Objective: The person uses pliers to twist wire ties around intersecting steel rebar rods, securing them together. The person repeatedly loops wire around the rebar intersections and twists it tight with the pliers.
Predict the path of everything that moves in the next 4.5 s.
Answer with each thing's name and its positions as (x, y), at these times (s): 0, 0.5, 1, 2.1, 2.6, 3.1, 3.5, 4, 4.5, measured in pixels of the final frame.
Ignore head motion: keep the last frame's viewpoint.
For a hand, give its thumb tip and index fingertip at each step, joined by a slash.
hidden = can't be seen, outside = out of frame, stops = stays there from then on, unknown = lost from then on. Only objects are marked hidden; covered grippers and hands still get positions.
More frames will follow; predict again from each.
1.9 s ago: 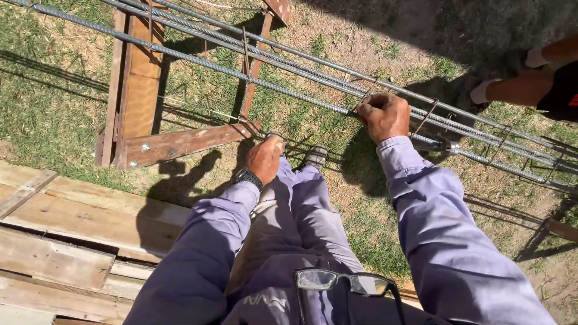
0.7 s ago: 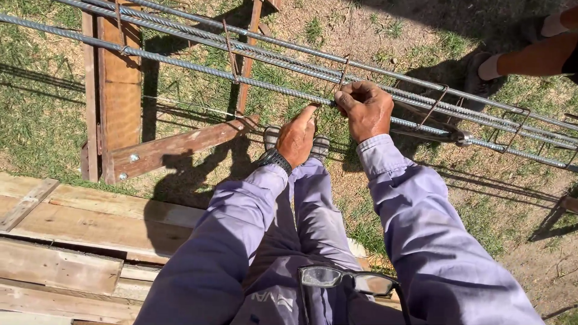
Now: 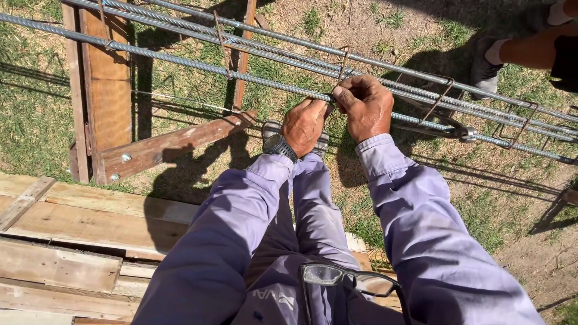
bundle of thin tie wire: (329, 105) (332, 107) (329, 107) (267, 129) (267, 131) (266, 126) (336, 108) (332, 107) (330, 106)
left hand: (323, 104)/(327, 101) (317, 110)/(320, 104) (322, 109)/(322, 103) (334, 106)/(325, 105) (326, 110)/(321, 112) (326, 108)/(323, 111) (326, 110)/(323, 112) (318, 113)/(321, 116) (320, 113)/(324, 109)
right hand: (336, 86)/(343, 86) (341, 101)/(335, 99) (330, 112)/(331, 112) (351, 103)/(347, 97) (346, 100)/(341, 101) (348, 95)/(342, 91) (345, 92)/(345, 96) (340, 94)/(338, 101) (341, 87)/(343, 95)

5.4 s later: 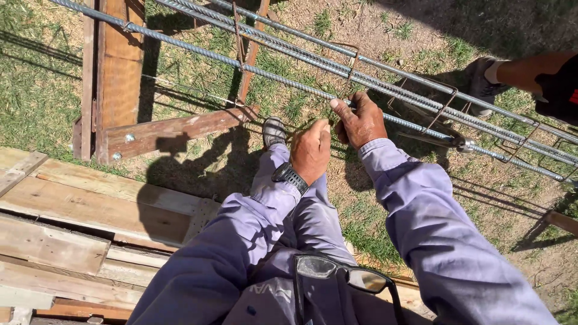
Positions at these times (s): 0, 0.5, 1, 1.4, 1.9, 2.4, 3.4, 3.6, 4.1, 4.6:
long steel pliers: (444, 142) (444, 142) (446, 143) (555, 198) (350, 194) (341, 185) (323, 153) (329, 161) (320, 174) (325, 155)
bundle of thin tie wire: (331, 122) (334, 117) (296, 195) (291, 196) (297, 194) (297, 195) hidden hidden (314, 187) hidden
left hand: (323, 125)/(327, 119) (334, 122)/(336, 122) (337, 122)/(338, 129) (334, 129)/(337, 136) (331, 134)/(333, 141) (332, 133)/(334, 143) (354, 147)/(332, 146) (357, 143)/(341, 153) (354, 141)/(340, 155) (354, 163)/(339, 170)
right hand: (330, 101)/(342, 106) (330, 96)/(339, 104) (448, 146)/(457, 130) (539, 206)/(542, 196) (350, 207)/(350, 203) (322, 197)/(330, 176) (307, 182)/(313, 180) (313, 204)/(330, 185) (291, 214)/(294, 214) (308, 214)/(320, 200)

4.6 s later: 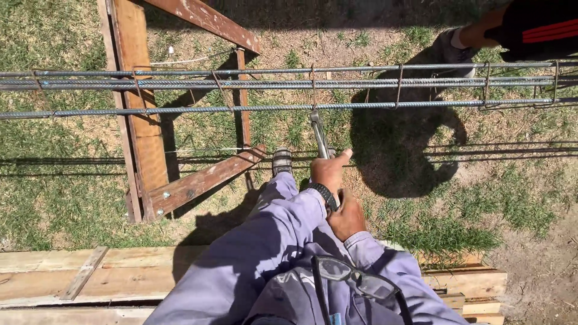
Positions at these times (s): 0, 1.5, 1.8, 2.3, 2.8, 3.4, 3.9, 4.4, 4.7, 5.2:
long steel pliers: (324, 153) (338, 165) (348, 181) (492, 241) (499, 211) (482, 211) (475, 197) (454, 168) (458, 151) (456, 123)
bundle of thin tie wire: hidden (351, 200) (348, 209) (408, 249) (358, 225) (433, 221) (430, 199) (407, 180) (354, 166) (377, 142)
left hand: (349, 150)/(340, 161) (367, 162)/(361, 175) (375, 186)/(368, 193) (406, 261)/(408, 258) (376, 240)/(362, 238) (424, 231)/(415, 253) (426, 209)/(419, 230) (401, 186)/(401, 208) (352, 164)/(357, 167) (367, 129)/(368, 127)
right hand: (329, 210)/(337, 195) (333, 216)/(347, 209) (357, 209)/(362, 228) (481, 264)/(474, 235) (488, 205)/(481, 196) (464, 195)/(457, 190) (456, 179)/(450, 177) (429, 161)/(429, 156) (432, 139)/(430, 130) (433, 99)/(431, 100)

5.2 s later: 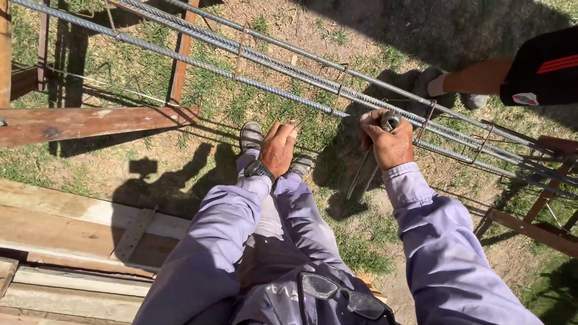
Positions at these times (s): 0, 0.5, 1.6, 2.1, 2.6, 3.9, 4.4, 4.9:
long steel pliers: (373, 153) (366, 158) (355, 125) (342, 141) (332, 163) (355, 153) (347, 153) (342, 146)
bundle of thin tie wire: (296, 146) (311, 105) (327, 105) (325, 109) (323, 120) (328, 113) stops
left hand: (290, 128)/(294, 127) (307, 117)/(306, 113) (323, 119)/(320, 110) (321, 116)/(315, 117) (320, 118)/(317, 114) (316, 117)/(304, 129) (323, 114)/(309, 124) (322, 116)/(307, 126)
right hand: (361, 119)/(359, 120) (378, 111)/(377, 116) (358, 95)/(350, 79) (340, 98)/(334, 97) (319, 130)/(321, 132) (337, 118)/(333, 117) (346, 100)/(345, 103) (339, 105)/(336, 103)

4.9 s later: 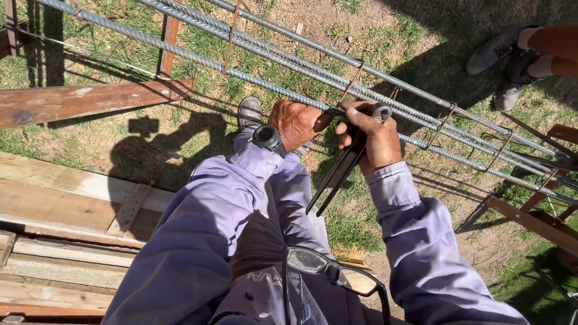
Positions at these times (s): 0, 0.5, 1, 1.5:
long steel pliers: (349, 158) (339, 165) (341, 155) (338, 130)
bundle of thin tie wire: (332, 112) (328, 117) (320, 121) (317, 124)
left hand: (329, 116)/(311, 127) (329, 118)/(320, 122) (316, 119)/(315, 113) (323, 128)/(313, 112)
right hand: (349, 112)/(345, 106) (334, 113)/(336, 115) (327, 112)/(333, 109) (320, 106)/(332, 106)

